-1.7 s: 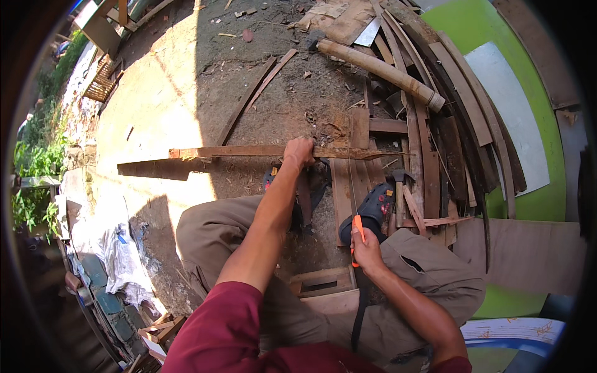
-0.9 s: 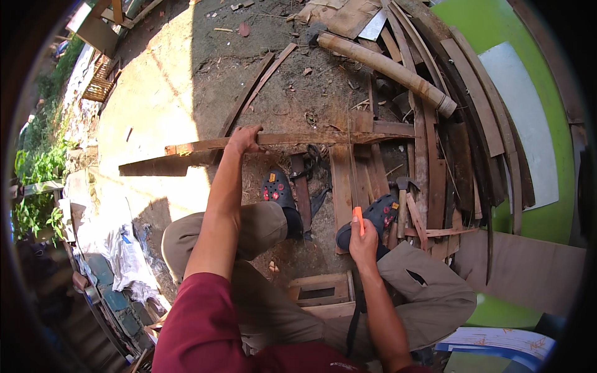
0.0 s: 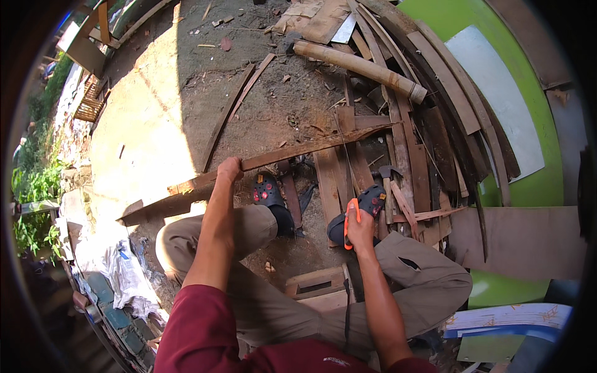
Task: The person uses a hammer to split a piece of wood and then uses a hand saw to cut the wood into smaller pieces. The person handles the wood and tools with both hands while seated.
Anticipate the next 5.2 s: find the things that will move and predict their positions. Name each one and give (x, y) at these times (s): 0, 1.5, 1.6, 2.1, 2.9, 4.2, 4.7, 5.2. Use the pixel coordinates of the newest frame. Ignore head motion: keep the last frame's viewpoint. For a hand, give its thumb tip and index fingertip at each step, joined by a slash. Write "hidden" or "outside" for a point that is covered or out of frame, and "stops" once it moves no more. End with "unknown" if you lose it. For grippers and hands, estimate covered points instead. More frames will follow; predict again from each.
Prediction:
long weathered wooden beam: (272, 157) (265, 146) (267, 145) (258, 139) (266, 141) (269, 141) (267, 139) (209, 123)
hand saw with orange handle: (350, 179) (346, 157) (348, 161) (362, 144) (349, 157) (355, 163) (338, 129) (312, 83)
left hand: (238, 173)/(240, 167) (311, 142)/(298, 132) (313, 141)/(299, 132) (306, 133)/(294, 116) (311, 139)/(291, 130) (310, 138)/(295, 127) (309, 136)/(293, 127) (277, 106)/(254, 87)
right hand: (350, 204)/(351, 219) (350, 193)/(353, 193) (348, 197)/(351, 202) (370, 169)/(377, 176) (347, 198)/(356, 202) (367, 197)/(371, 204) (342, 160)/(343, 164) (323, 130)/(340, 138)

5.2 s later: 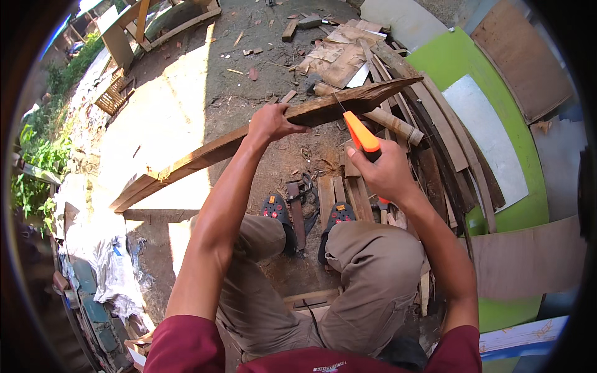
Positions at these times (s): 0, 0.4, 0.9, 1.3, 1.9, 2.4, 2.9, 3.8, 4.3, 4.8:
long weathered wooden beam: (247, 136) (249, 170) (258, 172) (273, 188) (285, 169) (283, 170) (281, 169) (279, 177) (279, 172) (268, 167)
hand saw with orange handle: (347, 116) (353, 206) (356, 204) (353, 199) (348, 169) (349, 167) (350, 165) (352, 167) (350, 169) (372, 189)
left hand: (307, 133)/(289, 114) (312, 177)/(288, 155) (314, 180)/(290, 159) (318, 193)/(304, 178) (317, 173)/(309, 164) (330, 172)/(320, 162) (336, 171)/(320, 159) (335, 177)/(319, 167) (325, 147)/(314, 161) (323, 147)/(311, 145)
right hand: (351, 149)/(361, 158) (337, 261)/(347, 249) (339, 250)/(345, 246) (345, 241)/(349, 235) (348, 203)/(352, 208) (348, 197)/(351, 206) (352, 194)/(352, 199) (355, 195)/(356, 198) (353, 200)/(353, 206) (378, 231)/(383, 221)

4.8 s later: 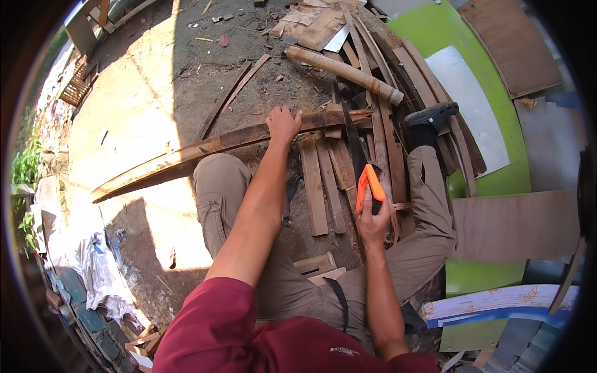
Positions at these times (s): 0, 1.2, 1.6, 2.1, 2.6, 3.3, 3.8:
long weathered wooden beam: (243, 136) (233, 149) (233, 140) (242, 138) (249, 140) (246, 139) (245, 143)
hand saw with orange handle: (357, 151) (359, 173) (362, 170) (351, 177) (349, 172) (338, 171) (330, 163)
left hand: (300, 112)/(286, 111) (288, 142)/(273, 143) (260, 160)/(244, 155) (280, 145)/(265, 129) (280, 136)/(283, 121) (292, 125)/(278, 126) (282, 121)/(278, 130)
right hand: (367, 193)/(370, 183) (364, 204)/(366, 191) (364, 201)/(362, 198) (357, 218)/(357, 209) (353, 212)/(357, 201) (345, 213)/(346, 216) (336, 202)/(341, 209)

